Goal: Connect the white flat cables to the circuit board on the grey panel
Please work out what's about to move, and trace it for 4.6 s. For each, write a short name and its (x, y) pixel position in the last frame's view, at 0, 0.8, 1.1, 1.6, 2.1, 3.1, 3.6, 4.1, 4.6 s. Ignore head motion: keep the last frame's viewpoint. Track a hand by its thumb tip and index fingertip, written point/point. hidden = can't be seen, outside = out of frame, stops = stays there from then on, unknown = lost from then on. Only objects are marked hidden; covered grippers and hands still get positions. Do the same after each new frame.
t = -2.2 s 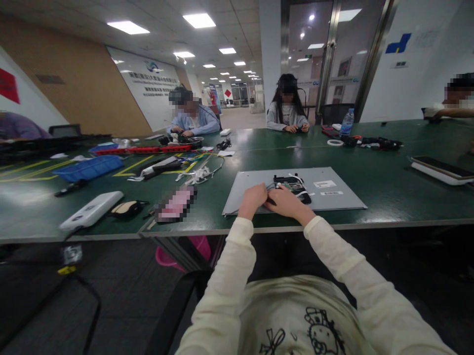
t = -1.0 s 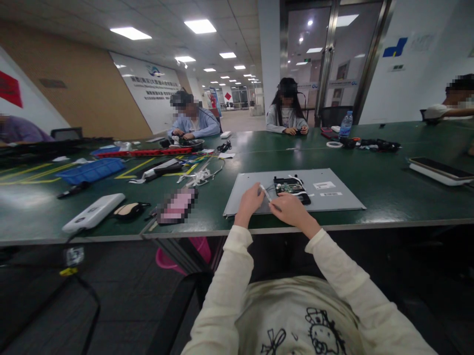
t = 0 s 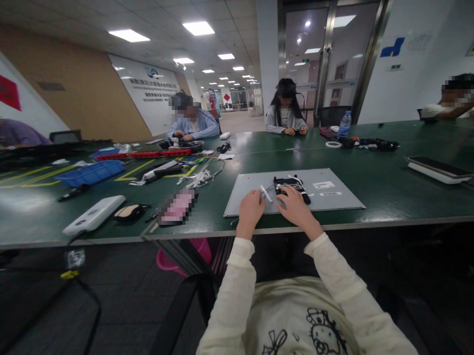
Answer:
right hand: (279, 204)/(276, 199) (289, 196)/(286, 192) (291, 197)/(289, 197) (290, 198)/(289, 199) (288, 200)/(288, 201) (288, 200)/(289, 203) (287, 201)/(288, 207) (283, 204)/(285, 209) (288, 201)/(288, 205)

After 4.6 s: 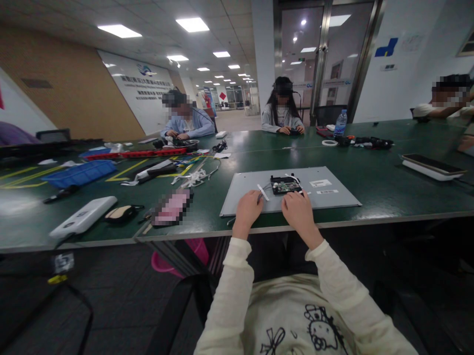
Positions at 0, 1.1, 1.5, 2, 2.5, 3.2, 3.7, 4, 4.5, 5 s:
grey flat panel: (290, 190) (290, 190) (290, 190) (290, 190) (290, 190) (290, 190) (290, 190) (300, 186) (338, 176) (353, 171)
circuit board in black frame with wires: (285, 184) (285, 184) (285, 184) (285, 184) (285, 184) (285, 184) (285, 184) (296, 181) (331, 168) (345, 165)
short white flat strip: (263, 192) (263, 192) (263, 192) (263, 192) (263, 192) (263, 192) (263, 192) (273, 185) (310, 165) (325, 159)
right hand: (285, 200)/(285, 203) (275, 212)/(271, 212) (275, 212)/(271, 208) (279, 207)/(278, 196) (279, 208)/(277, 197) (283, 217)/(277, 199) (305, 209)/(300, 187) (312, 203)/(311, 183) (327, 183)/(343, 174) (329, 174)/(352, 169)

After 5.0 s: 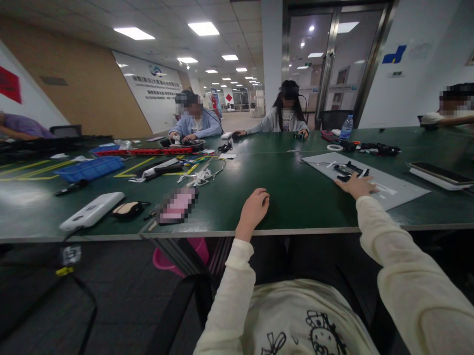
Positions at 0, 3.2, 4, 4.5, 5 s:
grey flat panel: (360, 177) (371, 180) stops
circuit board in black frame with wires: (351, 171) hidden (326, 148) (295, 182) (287, 184)
short white flat strip: (331, 164) hidden hidden (341, 165) (341, 165)

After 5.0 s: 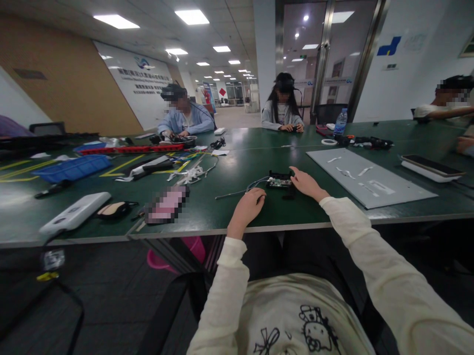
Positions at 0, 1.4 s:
right hand: (291, 178)/(289, 168) (279, 182)/(279, 182)

